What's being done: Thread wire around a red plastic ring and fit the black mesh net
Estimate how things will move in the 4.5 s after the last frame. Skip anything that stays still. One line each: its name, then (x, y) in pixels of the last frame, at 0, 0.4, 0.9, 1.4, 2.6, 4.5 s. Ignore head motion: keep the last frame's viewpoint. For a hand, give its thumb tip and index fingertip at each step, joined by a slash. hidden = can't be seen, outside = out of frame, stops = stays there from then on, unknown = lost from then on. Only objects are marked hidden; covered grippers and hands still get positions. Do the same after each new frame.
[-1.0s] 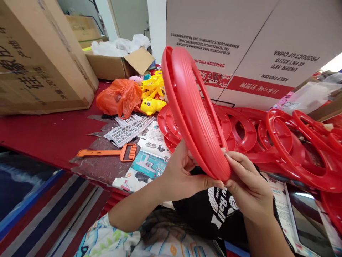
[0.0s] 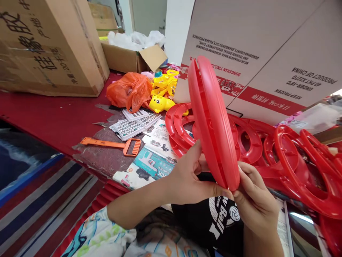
red ribbed plastic ring half: (218, 123) (219, 125) (218, 130) (206, 124) (199, 126) (211, 117)
red plastic ring half with pegs: (210, 126) (212, 128) (210, 133) (199, 129) (193, 129) (204, 122)
left hand: (231, 199)/(222, 150) (234, 201)/(223, 152) (236, 203)/(225, 156) (240, 191)/(214, 149) (222, 182)/(208, 150) unknown
right hand: (229, 186)/(236, 167) (230, 190)/(237, 170) (232, 191)/(238, 173) (229, 183)/(235, 161) (222, 181)/(224, 160) (210, 165)/(214, 142)

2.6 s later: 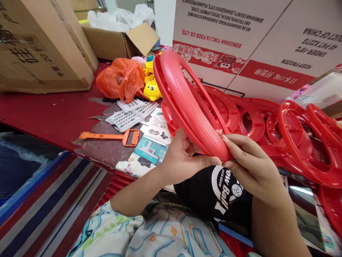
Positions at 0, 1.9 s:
red ribbed plastic ring half: (196, 106) (208, 91)
red plastic ring half with pegs: (189, 110) (200, 98)
right hand: (223, 161)/(223, 137) (209, 144)/(212, 119)

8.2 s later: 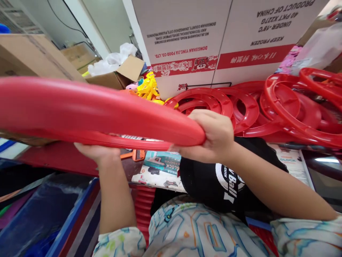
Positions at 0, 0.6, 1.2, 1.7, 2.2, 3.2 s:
red ribbed plastic ring half: (96, 109) (52, 147) (150, 85) (163, 99) (160, 133) (193, 155)
red plastic ring half with pegs: (99, 127) (51, 158) (151, 88) (163, 102) (160, 139) (193, 159)
right hand: (170, 148)/(183, 132) (156, 187)/(161, 166) (206, 92)/(206, 98) (179, 153)/(193, 127) (170, 174)/(186, 161) (179, 184)/(201, 189)

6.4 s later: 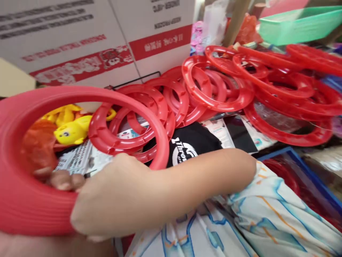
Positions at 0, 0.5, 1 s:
red ribbed plastic ring half: (75, 157) (86, 189) (118, 171)
red plastic ring half with pegs: (75, 163) (86, 194) (117, 177)
right hand: (82, 216)/(103, 218) outside/(119, 240) (118, 247)/(110, 242)

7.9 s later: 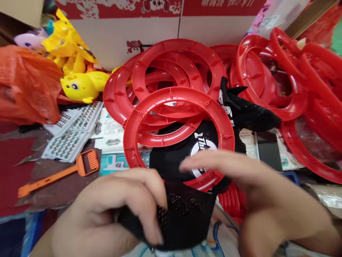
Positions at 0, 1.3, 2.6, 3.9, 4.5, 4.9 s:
black Throw Ball mesh net: (171, 214) (170, 132) (172, 131) (176, 133) stops
left hand: (148, 240)/(154, 251) (157, 99)/(152, 103) (156, 98)/(161, 94) (165, 104)/(172, 96) (174, 116)/(180, 101) (172, 118)/(177, 100)
right hand: (222, 254)/(189, 167) (171, 103)/(166, 99) (174, 93)/(177, 90) (186, 94)/(189, 98) (190, 95)/(195, 101) (188, 97)/(192, 101)

